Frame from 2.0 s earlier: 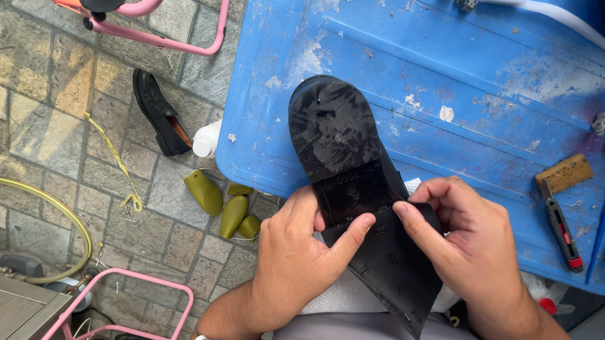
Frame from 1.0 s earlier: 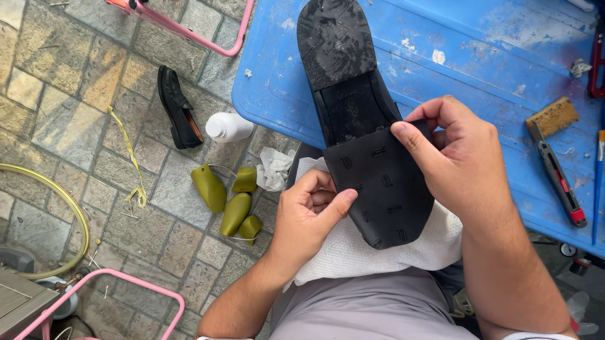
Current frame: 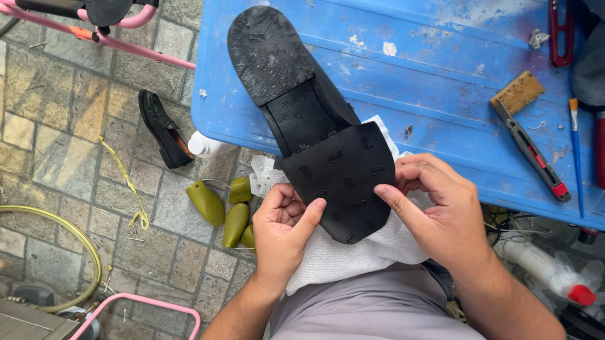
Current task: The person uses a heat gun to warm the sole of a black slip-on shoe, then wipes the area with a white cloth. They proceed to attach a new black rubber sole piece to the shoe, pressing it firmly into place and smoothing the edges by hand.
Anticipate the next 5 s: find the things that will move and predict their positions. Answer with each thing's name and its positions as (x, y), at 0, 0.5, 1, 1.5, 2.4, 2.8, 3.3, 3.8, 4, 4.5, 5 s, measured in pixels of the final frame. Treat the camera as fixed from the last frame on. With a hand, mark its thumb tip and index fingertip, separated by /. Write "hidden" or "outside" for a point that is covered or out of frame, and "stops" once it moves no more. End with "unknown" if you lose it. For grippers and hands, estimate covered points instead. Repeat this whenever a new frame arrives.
black slip-on shoe: (301, 115) (296, 119) (296, 121) (294, 124) (294, 125) (293, 124) (299, 123) (306, 118) (306, 116) (312, 112) (315, 111)
black rubber sole piece: (340, 181) (337, 181) (337, 181) (336, 183) (333, 186) (331, 187) (343, 186) (350, 182) stops
white cloth: (345, 253) (345, 253) (345, 253) (345, 253) (345, 253) (345, 253) (345, 253) (345, 253) (365, 242) (370, 243) (395, 232)
left hand: (320, 205)/(310, 197) (320, 207)/(312, 213) (320, 206)/(313, 212) (320, 207)/(318, 197) (325, 213)/(317, 193) (325, 212)/(315, 200) (340, 191)/(359, 163) (349, 190)/(363, 160) (351, 189)/(359, 159) (349, 181)/(360, 152) (357, 185)/(359, 127)
right hand: (382, 190)/(389, 180) (377, 207)/(392, 187) (384, 204)/(386, 199) (381, 206)/(385, 202) (380, 208)/(384, 204) (378, 208)/(382, 206) (377, 209)/(380, 207) (378, 216)/(381, 206) (382, 223)/(384, 194) (374, 239)/(374, 202) (380, 175)/(382, 148)

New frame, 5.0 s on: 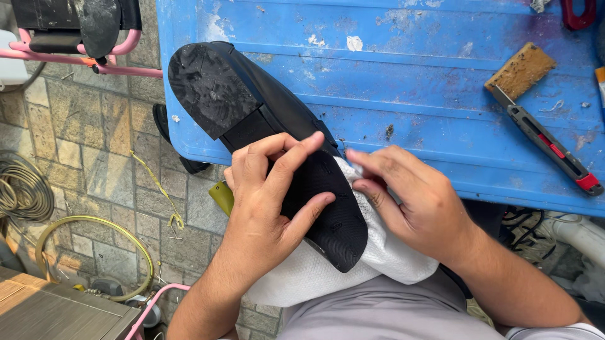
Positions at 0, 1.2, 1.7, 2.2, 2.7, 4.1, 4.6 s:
black rubber sole piece: (320, 203) (316, 207) (316, 203) (316, 198) (319, 195) (334, 199) (335, 196)
white cloth: (376, 250) (352, 261) stops
left hand: (331, 200)/(315, 140) (328, 187)/(301, 145) (318, 190)/(314, 164) (330, 208)/(322, 161) (335, 208)/(324, 161) (358, 207)/(364, 194) (358, 206)/(363, 192)
right hand: (357, 184)/(353, 155) (337, 211)/(352, 175) (350, 185)/(354, 177) (348, 184)/(352, 173) (361, 217)/(368, 205) (355, 221)/(357, 224) (352, 225)/(357, 223)

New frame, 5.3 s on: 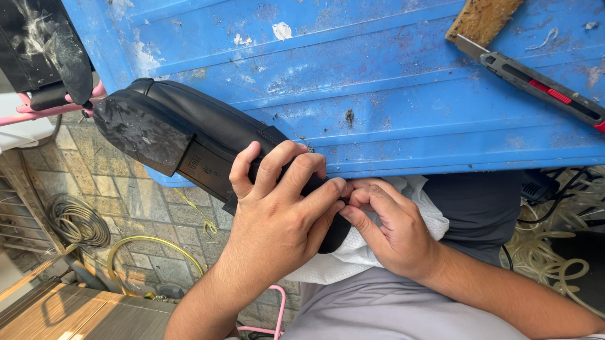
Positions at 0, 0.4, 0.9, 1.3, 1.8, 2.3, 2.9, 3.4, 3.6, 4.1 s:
black slip-on shoe: (217, 151) (216, 153) (215, 152) (218, 152) (222, 152) (229, 158) (219, 168) (137, 185) (134, 212) outside
black rubber sole piece: (317, 196) (317, 196) (316, 195) (314, 194) (298, 194) (294, 199) (285, 209) (214, 237) (198, 273) outside
left hand: (337, 205)/(339, 188) (337, 203)/(338, 187) (337, 202)/(338, 186) (334, 202)/(336, 186) (295, 236)/(264, 232) (288, 223)/(240, 203) (282, 227)/(238, 199) (176, 279)/(155, 216) (147, 313)/(146, 229) outside/(254, 258)
right hand: (345, 214)/(348, 209) (349, 212)/(350, 208) (353, 210)/(343, 193) (352, 212)/(345, 191) (348, 211)/(338, 173) (348, 209)/(336, 177) (330, 207)/(334, 200) (266, 265)/(242, 235) (209, 329)/outside outside

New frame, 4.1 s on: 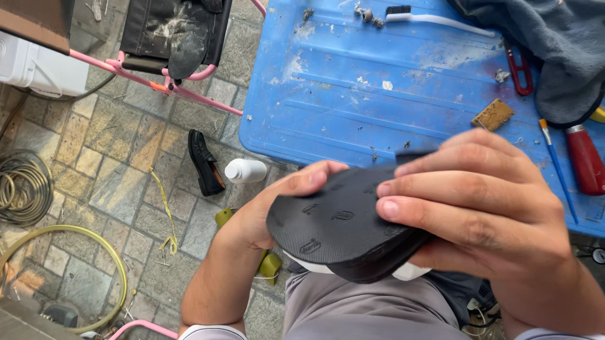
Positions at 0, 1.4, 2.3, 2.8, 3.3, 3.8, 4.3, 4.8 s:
black slip-on shoe: (378, 246) (440, 205) (403, 228) (398, 226) (386, 222) (380, 226) (387, 218) (406, 204)
black rubber sole piece: (345, 212) (448, 139) (393, 162) (388, 164) (377, 149) (386, 167) (405, 181) (437, 182)
left hand: (312, 164)/(354, 174) (389, 257)/(393, 179) (396, 213)/(403, 189) (401, 195)/(405, 168) (376, 184)/(369, 141) (369, 203)/(368, 154) (382, 209)/(381, 147) (418, 236)/(414, 162)
right hand: (393, 256)/(391, 199) (499, 175)/(486, 154) (444, 184)/(436, 151) (430, 184)/(426, 156) (419, 204)/(412, 166) (401, 222)/(424, 179) (400, 229)/(422, 181) (458, 187)/(446, 183)

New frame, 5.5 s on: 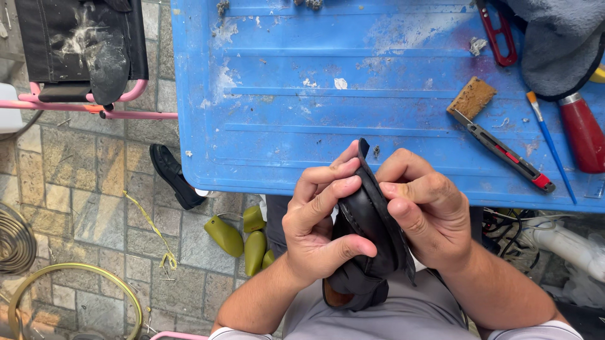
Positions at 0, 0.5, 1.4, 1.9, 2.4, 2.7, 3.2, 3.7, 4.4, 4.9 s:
black slip-on shoe: (364, 231) (364, 221) (375, 228) (370, 227) (361, 206) (372, 199) (379, 194) (381, 204) (395, 202) (402, 198)
black rubber sole piece: (389, 210) (383, 193) (386, 196) (373, 205) (358, 173) (365, 138) (376, 129) (379, 138) (389, 134) (397, 135)
left hand: (374, 255)/(357, 185) (377, 227)/(350, 168) (369, 203)/(367, 149) (376, 177)/(360, 172) (350, 141)/(319, 126) (378, 168)/(311, 113) (370, 192)/(328, 102) (367, 204)/(325, 110) (337, 213)/(332, 112) (369, 211)/(335, 114)
right hand: (395, 207)/(386, 199) (404, 196)/(382, 176) (421, 180)/(395, 160) (396, 191)/(377, 171) (385, 219)/(376, 173) (408, 175)/(391, 134) (400, 184)/(395, 127) (387, 203)/(407, 119) (404, 192)/(400, 118) (420, 196)/(413, 118)

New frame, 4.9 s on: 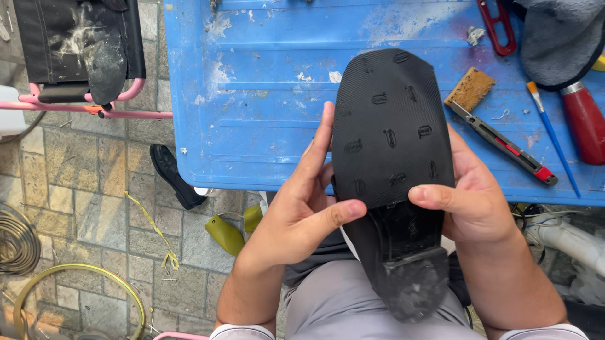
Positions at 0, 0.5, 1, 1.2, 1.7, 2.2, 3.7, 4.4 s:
black slip-on shoe: (397, 194) (389, 208) (370, 208) (376, 208) (381, 208) (386, 209) (417, 234) (411, 237)
black rubber sole piece: (391, 130) (396, 178) (377, 213) (384, 210) (393, 215) (396, 219) (432, 235) (425, 234)
left hand: (362, 206)/(328, 110) (371, 228)/(351, 145) (362, 224)/(352, 178) (366, 222)/(352, 180) (389, 222)/(366, 181) (403, 233)/(378, 193) (426, 249)/(405, 181) (410, 248)/(402, 191)
right hand: (415, 192)/(409, 113) (464, 183)/(423, 151) (421, 182)/(374, 181) (436, 196)/(390, 186) (419, 215)/(419, 161) (432, 219)/(388, 172) (417, 243)/(419, 216) (421, 239)/(409, 222)

